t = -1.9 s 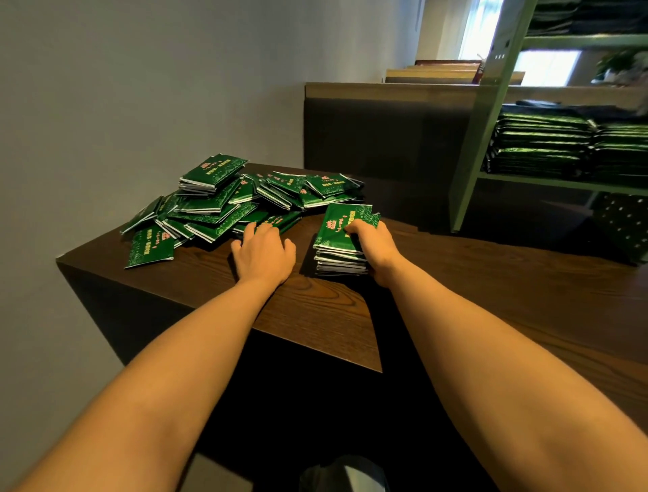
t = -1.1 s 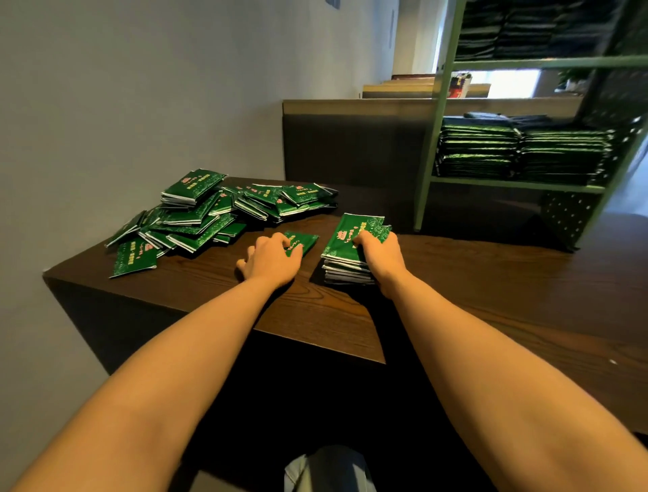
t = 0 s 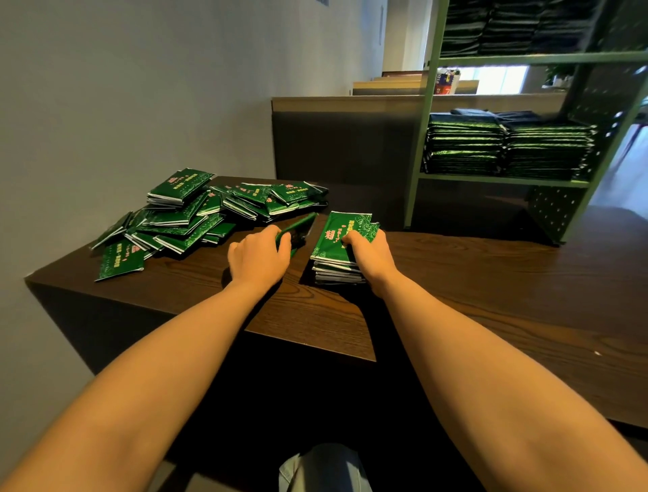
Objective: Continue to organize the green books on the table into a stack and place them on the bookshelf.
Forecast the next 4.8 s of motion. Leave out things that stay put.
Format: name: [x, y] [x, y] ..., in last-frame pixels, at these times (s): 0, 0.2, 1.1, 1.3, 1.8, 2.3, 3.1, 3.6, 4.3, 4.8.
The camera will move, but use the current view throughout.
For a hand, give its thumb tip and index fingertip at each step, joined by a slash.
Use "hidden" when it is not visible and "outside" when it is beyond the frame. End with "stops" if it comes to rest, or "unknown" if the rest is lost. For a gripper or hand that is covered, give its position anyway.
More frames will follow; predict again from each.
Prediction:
thick stack of green booklets: [340, 250] [341, 250] [345, 253] [347, 252] [353, 249] [364, 246] [333, 240] [331, 218] [337, 213] [336, 213]
green booklet: [296, 225] [299, 216] [351, 238] [354, 237] [361, 234] [373, 230] [339, 225] [333, 205] [340, 202] [339, 201]
green booklet: hidden [287, 263] [282, 249] [284, 250] [294, 237] [319, 259] hidden hidden hidden hidden
left hand: [286, 230]/[279, 238] [282, 210]/[282, 233] [275, 246]/[249, 246] [280, 254]/[258, 257] [288, 250]/[283, 230] [317, 262]/[296, 256] [296, 240]/[307, 234] [287, 202]/[286, 196] [292, 207]/[286, 202] [300, 208]/[292, 195]
right hand: [342, 236]/[351, 233] [343, 235]/[350, 233] [347, 232]/[354, 232] [351, 232]/[353, 235] [355, 227]/[362, 234] [365, 226]/[372, 236] [335, 221]/[330, 232] [330, 197]/[335, 207] [335, 191]/[343, 207] [335, 192]/[338, 206]

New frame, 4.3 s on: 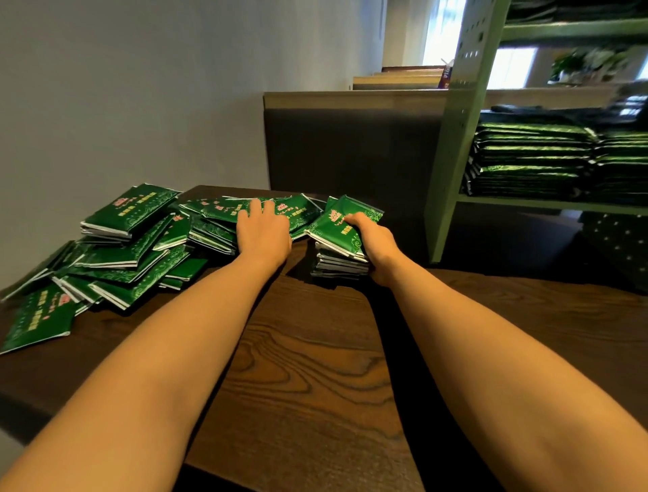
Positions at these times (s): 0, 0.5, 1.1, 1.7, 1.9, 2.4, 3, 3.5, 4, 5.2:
thick stack of green booklets: [341, 241] [341, 242] [371, 263] [460, 311] [460, 310] [461, 314] [462, 313] [483, 331] [473, 319] [472, 342]
green booklet: [345, 226] [345, 226] [379, 246] [473, 295] [470, 300] [468, 310] [461, 328] [483, 349] [474, 334] hidden
green booklet: [289, 211] [292, 214] [278, 232] [295, 252] stops
left hand: [283, 232]/[276, 224] [293, 232]/[284, 215] [313, 267]/[299, 245] [436, 271]/[450, 303] [450, 301]/[453, 307] [457, 326]/[444, 298] [418, 276]/[430, 268] [490, 294]/[441, 262] [458, 328]/[430, 257] [448, 372]/[449, 304]
right hand: [339, 215]/[348, 231] [340, 217]/[342, 230] [373, 240]/[363, 246] [468, 288]/[448, 289] [465, 290]/[448, 290] [458, 304]/[458, 281] [492, 316]/[478, 274] [540, 280]/[479, 270] [491, 300]/[457, 273] [480, 380]/[472, 307]

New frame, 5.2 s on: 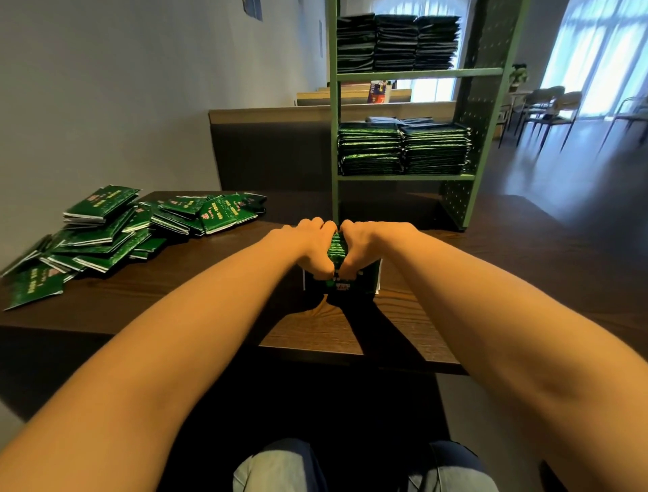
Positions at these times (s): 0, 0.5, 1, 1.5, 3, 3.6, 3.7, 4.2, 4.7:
thick stack of green booklets: [340, 260] [342, 245] [348, 223] [343, 227] [408, 33] [407, 30] [400, 35] [389, 54] [380, 56]
green booklet: hidden hidden [352, 212] [343, 217] [412, 7] hidden hidden hidden hidden
left hand: [324, 276]/[329, 242] [335, 254]/[334, 198] [339, 236]/[346, 249] [331, 230]/[329, 235] outside/[390, 23] [410, 44]/outside [395, 64]/[394, 0] [363, 66]/[374, 22] [358, 67]/[367, 25]
right hand: [342, 277]/[343, 242] [341, 265]/[350, 236] [334, 229]/[330, 233] [342, 211]/[329, 223] [427, 12]/[416, 32] [411, 2]/[404, 26] [406, 2]/[398, 25] [390, 8]/[394, 46] [398, 16]/[408, 36]

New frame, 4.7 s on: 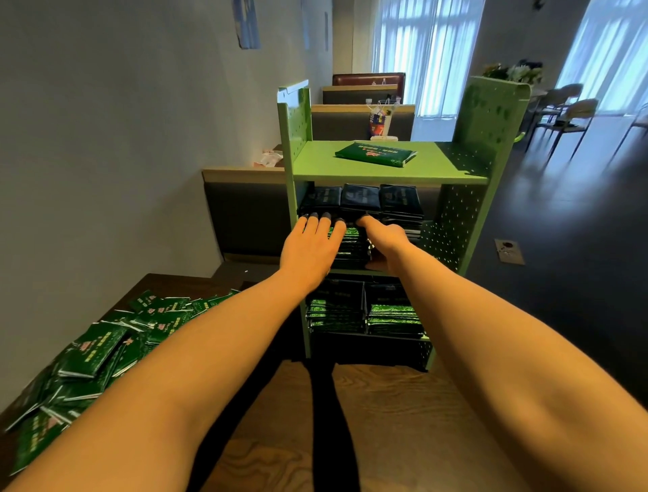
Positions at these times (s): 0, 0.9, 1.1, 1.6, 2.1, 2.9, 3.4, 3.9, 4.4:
small stack of green booklets: hidden hidden hidden hidden hidden hidden [148, 377] [150, 415] [225, 414]
left hand: [321, 262]/[331, 224] [350, 262]/[342, 211] [348, 252]/[344, 220] [266, 327]/[258, 330] [185, 422]/[177, 412] [150, 377]/[148, 368] [139, 377]/[144, 386] [142, 411]/[134, 429] [223, 436]/[219, 443]
right hand: [359, 222]/[370, 233] [375, 212]/[389, 227] [389, 215]/[391, 229] [296, 313]/[296, 322] [215, 405]/[219, 403] [201, 377]/[206, 373] [200, 377]/[205, 375] [192, 392]/[193, 392] [220, 393]/[217, 399]

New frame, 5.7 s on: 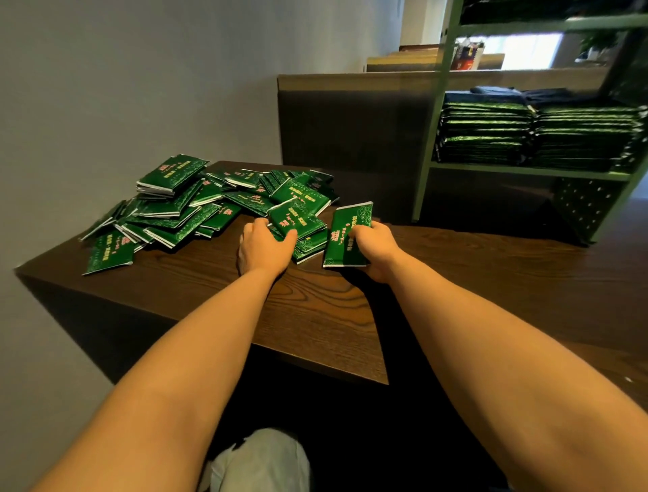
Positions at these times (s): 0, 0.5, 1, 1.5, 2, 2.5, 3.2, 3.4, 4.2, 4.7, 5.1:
small stack of green booklets: [347, 236] [349, 236] [349, 234] [354, 229] [358, 232] [356, 241] [355, 241] [359, 241] [411, 243] [394, 242] [376, 229]
green booklet: [295, 219] [319, 214] [336, 220] [356, 225] [359, 228] [357, 238] [357, 238] [360, 237] [412, 240] [396, 238] hidden
green booklet: [309, 243] [309, 243] [306, 237] [303, 231] [313, 239] [319, 242] [320, 242] [324, 245] [369, 260] [377, 216] [372, 225]
left hand: [293, 230]/[275, 231] [294, 229]/[296, 218] [316, 229]/[313, 215] [303, 237]/[282, 230] [310, 238]/[297, 234] [310, 241]/[301, 220] [304, 249]/[298, 242] [315, 248]/[307, 246] [358, 258]/[348, 256] [360, 227]/[363, 211] [374, 245]/[372, 231]
right hand: [352, 239]/[344, 231] [355, 240]/[348, 232] [351, 200]/[345, 221] [356, 235]/[354, 224] [356, 236]/[356, 227] [360, 237]/[367, 237] [361, 239]/[366, 233] [364, 238]/[370, 235] [417, 242]/[427, 240] [399, 241]/[397, 232] [371, 239]/[361, 235]

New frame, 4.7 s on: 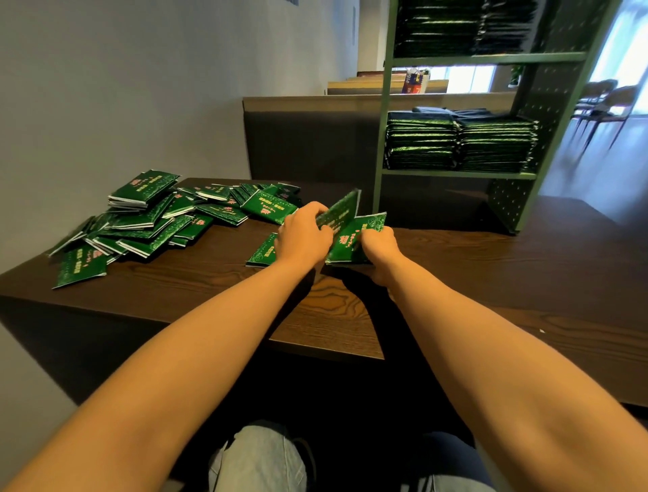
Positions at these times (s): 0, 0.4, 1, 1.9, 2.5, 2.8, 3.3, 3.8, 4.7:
small stack of green booklets: [356, 239] [339, 229] [335, 243] [328, 233] [318, 225] [324, 219] [324, 220] [324, 233] [325, 217]
green booklet: [338, 215] [335, 224] [334, 239] hidden hidden hidden hidden hidden hidden
green booklet: [265, 251] [265, 251] [285, 248] [322, 229] [316, 219] [321, 213] [321, 214] [322, 225] hidden
green booklet: [268, 207] [268, 207] [268, 207] [268, 207] [268, 207] [270, 206] [276, 212] [292, 225] [324, 213]
left hand: [324, 226]/[327, 212] [337, 239]/[336, 230] [287, 249]/[261, 254] [326, 247]/[326, 231] [281, 225]/[278, 216] [285, 221]/[272, 204] [267, 212]/[276, 217] [280, 223]/[274, 211] [286, 218]/[284, 212]
right hand: [360, 238]/[358, 231] [335, 237]/[327, 235] [340, 240]/[341, 236] [340, 209]/[320, 226] [326, 219]/[332, 220] [335, 210]/[345, 211] [333, 210]/[338, 211] [321, 222]/[322, 227] [325, 205]/[331, 208]

